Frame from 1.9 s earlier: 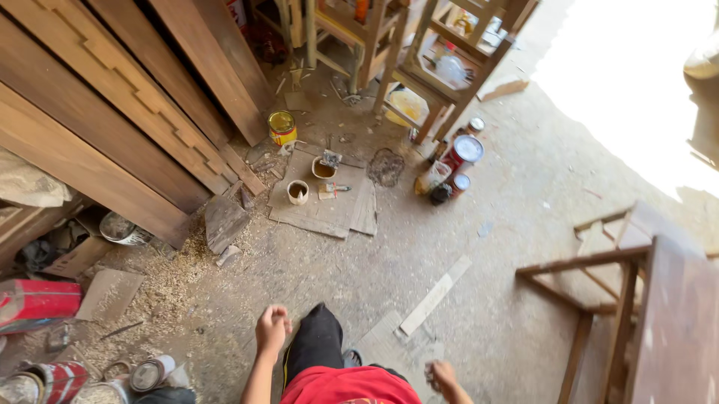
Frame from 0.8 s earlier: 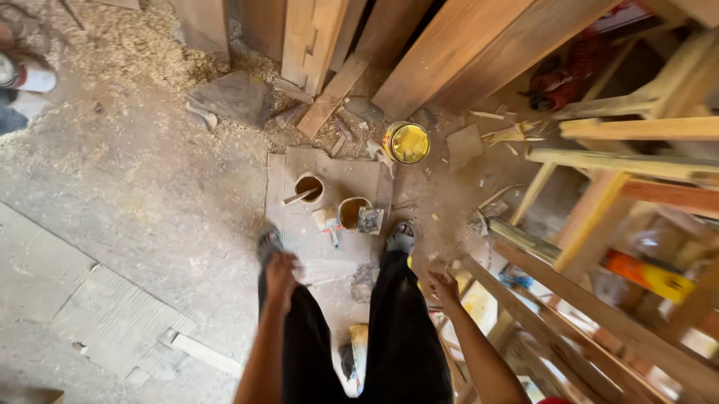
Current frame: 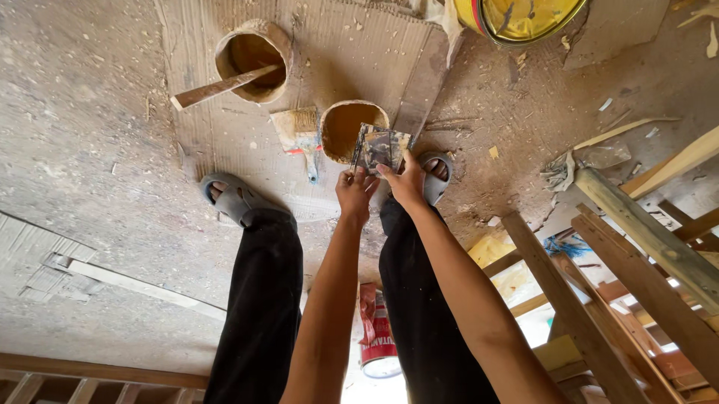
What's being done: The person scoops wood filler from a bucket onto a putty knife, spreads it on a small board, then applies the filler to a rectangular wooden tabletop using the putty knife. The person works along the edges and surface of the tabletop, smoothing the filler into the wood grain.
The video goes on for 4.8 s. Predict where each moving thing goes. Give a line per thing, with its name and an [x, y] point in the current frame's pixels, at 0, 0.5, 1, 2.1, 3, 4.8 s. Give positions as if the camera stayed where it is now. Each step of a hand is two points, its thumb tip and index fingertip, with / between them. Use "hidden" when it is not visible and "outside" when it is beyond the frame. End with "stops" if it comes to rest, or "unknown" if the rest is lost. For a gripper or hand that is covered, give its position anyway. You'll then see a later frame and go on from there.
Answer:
small tub of ochre wood filler: [352, 130] [352, 130] [352, 130] [352, 130] [352, 130] [140, 313]
stained square mixing board: [382, 150] [374, 186] [365, 186] [340, 182] [357, 178] hidden
small metal putty knife: hidden hidden [387, 195] [364, 189] hidden hidden
left hand: [362, 155]/[361, 163] [362, 197]/[363, 190] [350, 198]/[349, 188] [343, 203]/[335, 176] [367, 195]/[357, 171] [198, 332]/[212, 284]
right hand: [371, 158]/[398, 134] [383, 200]/[387, 182] [392, 202]/[399, 184] [364, 213]/[354, 193] [375, 216]/[366, 196] outside/[72, 153]

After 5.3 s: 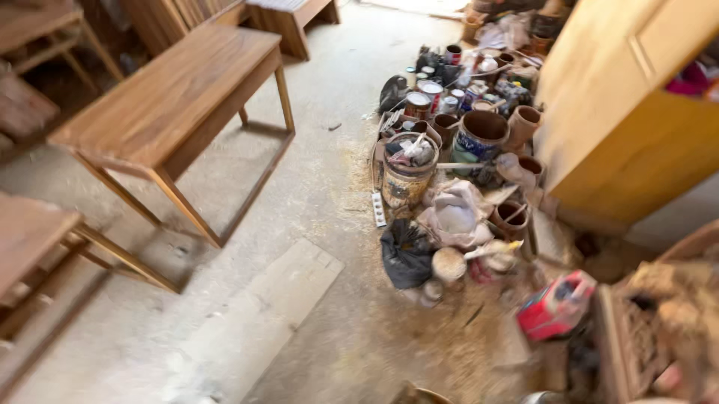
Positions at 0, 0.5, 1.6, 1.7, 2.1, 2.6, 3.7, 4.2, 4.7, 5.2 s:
small tub of ochre wood filler: hidden hidden [312, 92] [315, 84] [331, 67] [302, 25] [239, 43] [249, 87] [246, 110] [249, 109]
stained square mixing board: hidden [359, 269] [303, 97] [303, 83] [312, 49] [297, 27] [247, 51] [258, 93] [254, 119] [265, 127]
small metal putty knife: hidden hidden [322, 85] [326, 78] [340, 61] [310, 18] [234, 40] [244, 87] [242, 115] [244, 118]

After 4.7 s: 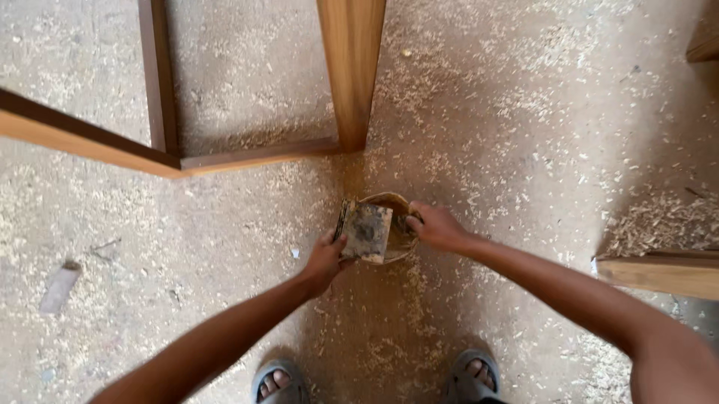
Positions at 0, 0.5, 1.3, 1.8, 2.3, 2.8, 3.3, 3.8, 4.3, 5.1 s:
stained square mixing board: [365, 231] [314, 220] [317, 224] [315, 226] [315, 224] [313, 222] [315, 222] [314, 221] [317, 221] [329, 218]
small metal putty knife: [407, 222] [399, 220] hidden hidden [395, 216] [389, 225] [382, 234] [388, 233] [383, 240] [393, 237]
left hand: [349, 230]/[357, 230] [303, 228]/[310, 221] [309, 233]/[315, 216] [305, 237]/[311, 219] [305, 237]/[311, 220] [304, 236]/[310, 218] [306, 234]/[310, 217] [306, 235]/[310, 216] [308, 234]/[312, 217] [317, 232]/[316, 206]
right hand: [400, 215]/[402, 210] [403, 227]/[401, 214] [393, 232]/[390, 227] [394, 231]/[399, 238] [407, 213]/[408, 214] [395, 232]/[394, 232] [382, 239]/[383, 232] [391, 233]/[392, 227] [389, 235]/[391, 230] [405, 227]/[399, 226]

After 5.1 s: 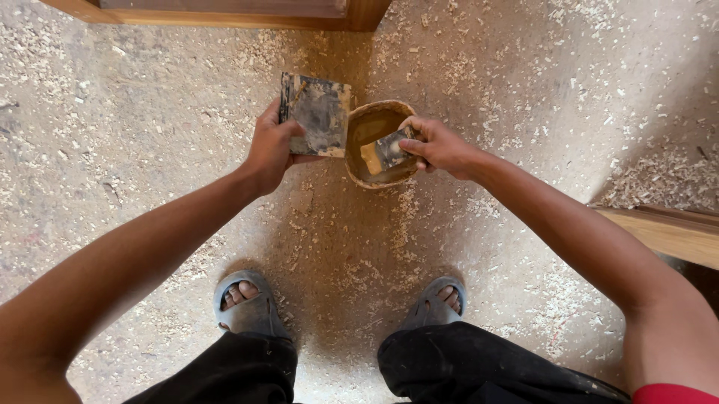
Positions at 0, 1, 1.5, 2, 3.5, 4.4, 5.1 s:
stained square mixing board: [315, 116] [358, 134] [350, 132] [346, 129] [324, 108] stops
small metal putty knife: [388, 151] [383, 137] [397, 131] [395, 130] [388, 141] [401, 170] [382, 168]
left hand: [299, 131]/[299, 97] [339, 145]/[344, 117] [333, 141]/[338, 116] [331, 140]/[336, 115] [310, 124]/[309, 98] [313, 123]/[315, 97] [313, 120]/[309, 90]
right hand: [404, 141]/[396, 139] [408, 141]/[405, 138] [406, 136]/[407, 133] [406, 137]/[403, 131] [394, 140]/[397, 141] [406, 157]/[420, 160] [397, 167]/[386, 159]

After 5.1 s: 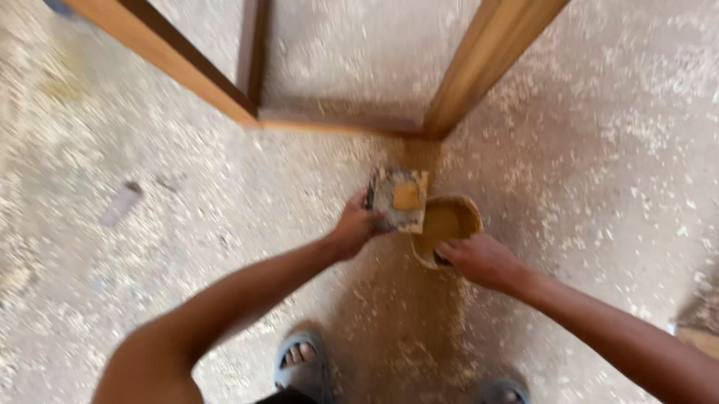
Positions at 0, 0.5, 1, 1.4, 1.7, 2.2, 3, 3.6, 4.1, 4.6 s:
small metal putty knife: [442, 257] [439, 258] [440, 256] [451, 253] [466, 245] hidden hidden [450, 239] stops
right hand: [457, 258]/[446, 249] [447, 255]/[448, 254] [448, 252]/[452, 253] [462, 255]/[460, 252] [469, 253]/[472, 243] [462, 234]/[456, 219] [447, 245]/[440, 232] [456, 241]/[450, 226] stops

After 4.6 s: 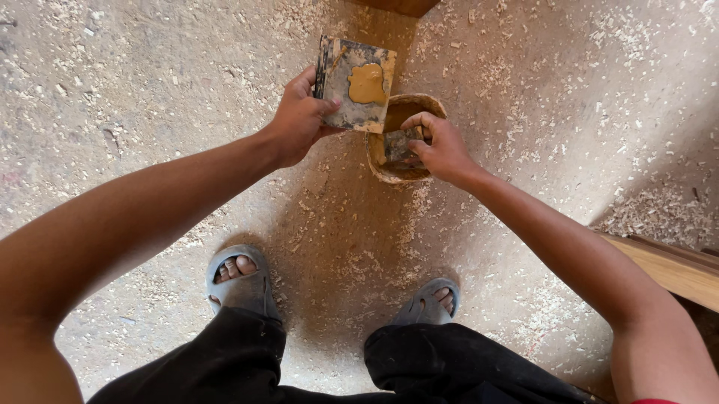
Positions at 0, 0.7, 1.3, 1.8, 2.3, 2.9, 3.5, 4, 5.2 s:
stained square mixing board: [355, 85] [355, 84] [371, 97] [369, 98] [372, 99] [376, 98] [376, 99] [377, 100] [384, 116]
small metal putty knife: [399, 147] [400, 148] [412, 112] [406, 118] [407, 117] [414, 111] [416, 111] [419, 105] [419, 111]
left hand: [337, 101]/[340, 69] [339, 96]/[344, 74] [351, 109]/[359, 81] [348, 109]/[358, 81] [349, 112]/[360, 82] [354, 111]/[363, 82] [354, 111]/[363, 82] [354, 110]/[363, 83] [364, 123]/[375, 100]
right hand: [408, 144]/[404, 129] [417, 141]/[408, 132] [437, 117]/[437, 115] [437, 130]/[429, 128] [438, 129]/[433, 127] [440, 122]/[440, 121] [444, 121]/[445, 118] [444, 115]/[447, 115] [433, 114]/[424, 106]

